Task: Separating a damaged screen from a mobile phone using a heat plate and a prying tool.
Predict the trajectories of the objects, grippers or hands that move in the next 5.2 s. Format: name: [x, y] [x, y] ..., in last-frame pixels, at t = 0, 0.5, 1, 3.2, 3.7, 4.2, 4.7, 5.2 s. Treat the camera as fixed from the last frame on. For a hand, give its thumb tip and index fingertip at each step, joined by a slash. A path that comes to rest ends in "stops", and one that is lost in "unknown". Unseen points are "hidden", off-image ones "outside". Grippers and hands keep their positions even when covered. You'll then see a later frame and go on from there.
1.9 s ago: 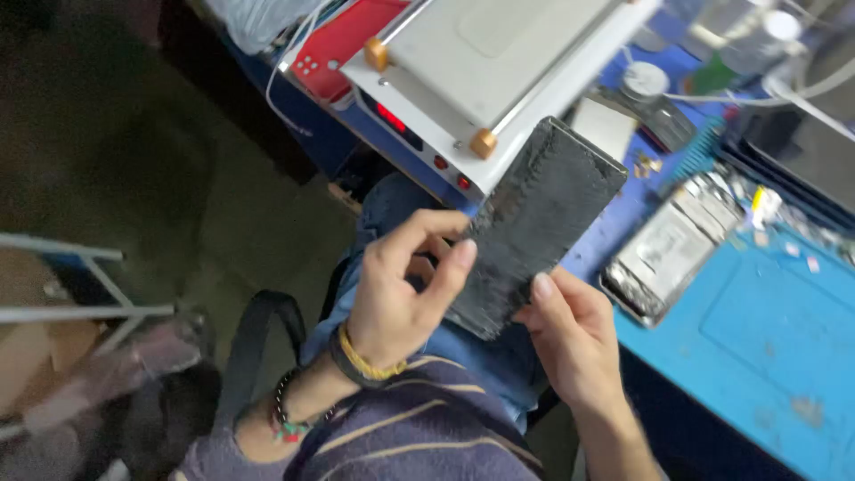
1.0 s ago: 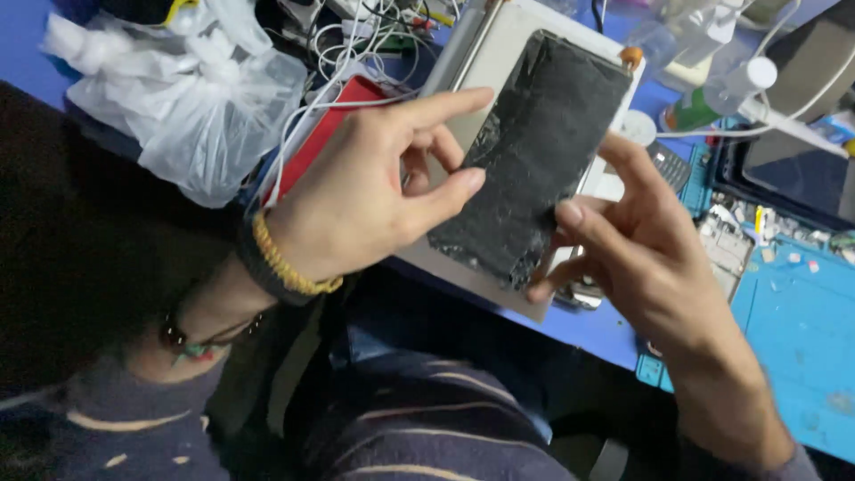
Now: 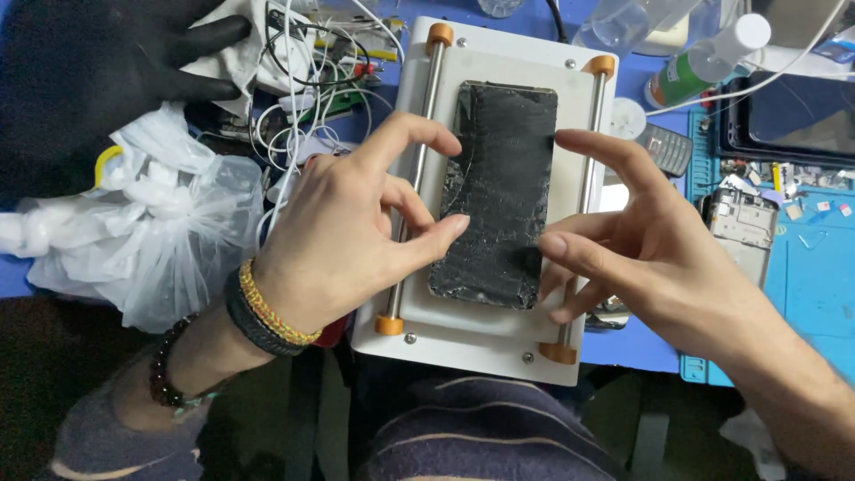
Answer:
cracked black phone screen: [494, 195] [538, 148] stops
left hand: [458, 229]/[448, 157] [459, 201]/[465, 177] [468, 251]/[510, 187] unknown
right hand: [558, 244]/[563, 146] [629, 292]/[618, 239] [695, 286]/[689, 257] [544, 335]/[521, 317] [618, 369]/[611, 345] [692, 216]/[686, 197] [632, 312]/[632, 289] [643, 344]/[644, 330]

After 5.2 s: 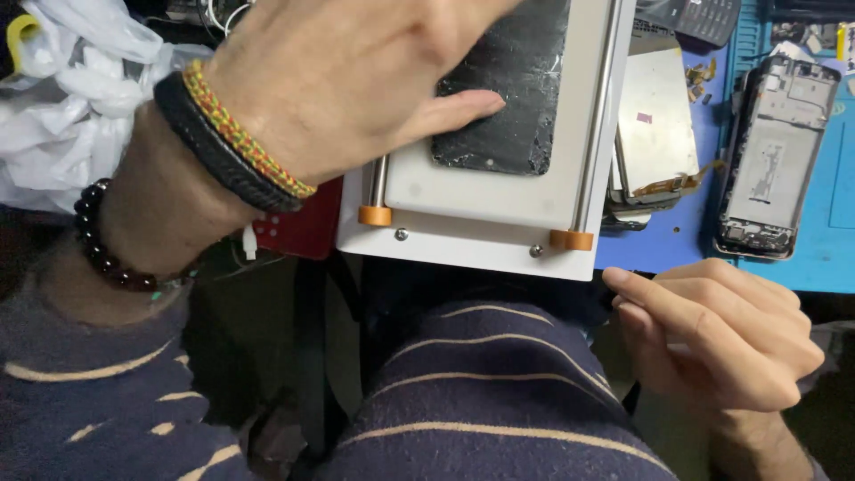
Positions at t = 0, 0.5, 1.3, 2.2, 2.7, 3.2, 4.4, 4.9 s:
right hand: [624, 279]/[626, 263] [629, 275]/[632, 260] [564, 154]/[562, 35] [602, 77]/outside [552, 58]/outside [574, 65]/outside [544, 32]/outside outside

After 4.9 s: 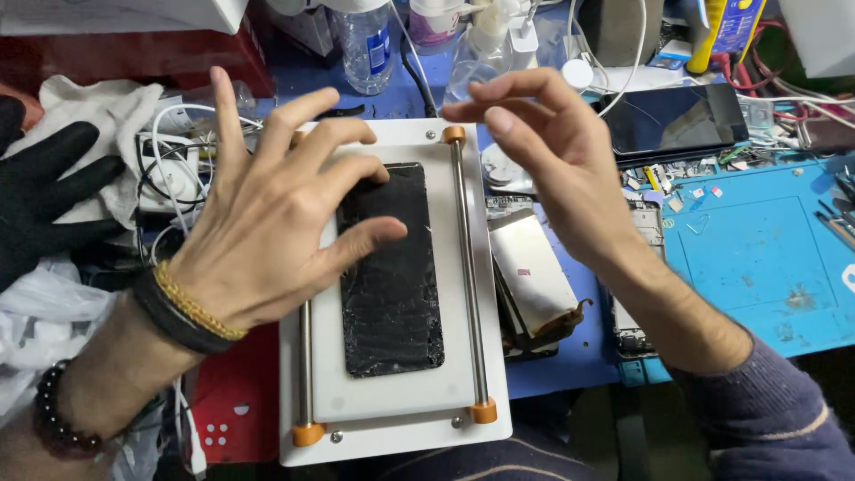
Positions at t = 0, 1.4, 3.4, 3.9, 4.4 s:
left hand: [407, 248]/[369, 176] [390, 306]/[387, 221] unknown
right hand: [482, 140]/[474, 111] [612, 254]/[606, 238] unknown

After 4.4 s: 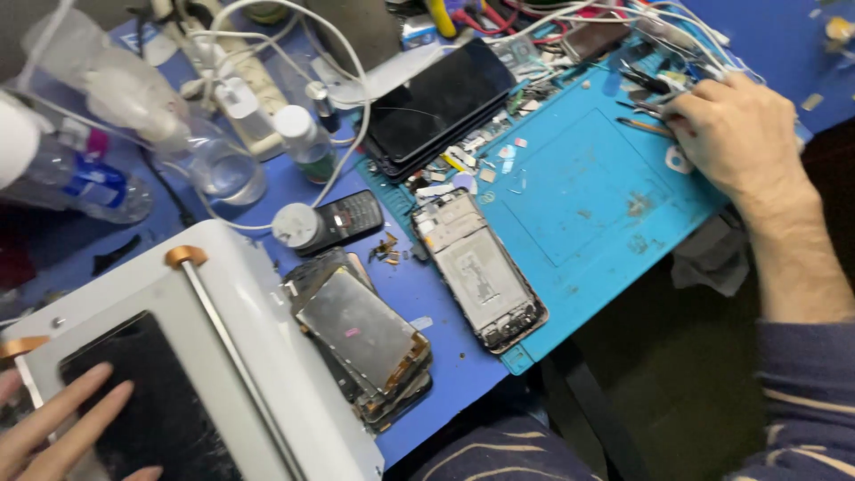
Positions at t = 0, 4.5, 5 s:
left hand: [143, 459]/[121, 394] [40, 399]/[26, 340] [21, 366]/outside

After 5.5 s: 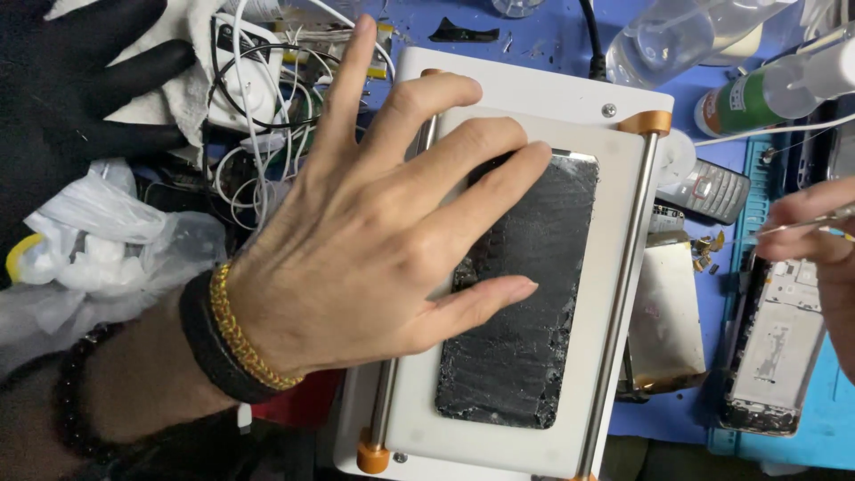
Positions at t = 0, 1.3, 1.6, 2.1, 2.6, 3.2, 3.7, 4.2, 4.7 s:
thin metal prying tool: [826, 220] [710, 122] [743, 93] [784, 63] [766, 76] [771, 74] stops
left hand: [524, 304]/[528, 159] [475, 268]/[534, 173] [477, 257]/[531, 168] [473, 241]/[543, 168] [479, 241]/[546, 169] [485, 239]/[549, 168] [490, 242]/[553, 167] stops
right hand: [840, 238]/[797, 224] [749, 93]/[700, 120] [737, 96]/[697, 104] [756, 80]/[711, 89] [738, 95]/[694, 101] [739, 94]/[698, 98] [747, 85]/[718, 71] [741, 86]/[693, 103] [740, 90]/[711, 83]

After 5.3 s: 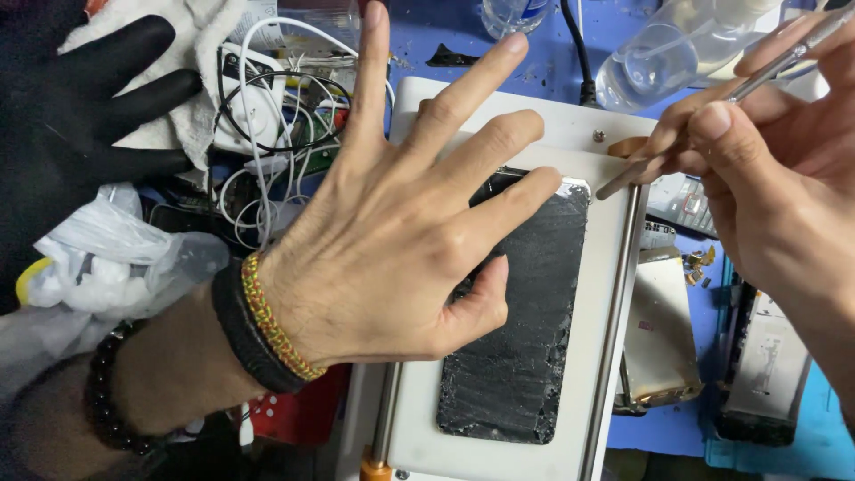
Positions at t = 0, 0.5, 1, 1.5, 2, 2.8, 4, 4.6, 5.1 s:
thin metal prying tool: [735, 96] [737, 107] [733, 110] [730, 84] [723, 95] [721, 95] [735, 95] [757, 79] [808, 280]
left hand: [488, 266]/[534, 184] [491, 261]/[534, 185] [492, 256]/[530, 175] [505, 252]/[531, 169] [508, 257]/[527, 181] [510, 258]/[530, 187] [504, 256]/[533, 180] [505, 267]/[532, 170] [493, 248]/[532, 151]
right hand: [708, 111]/[747, 34] [704, 124]/[694, 116] [704, 113]/[728, 92] [703, 93]/[740, 65] [693, 102]/[757, 4] [685, 102]/[738, 35] [702, 111]/[751, 55] [720, 93]/[767, 65] [782, 282]/[838, 247]

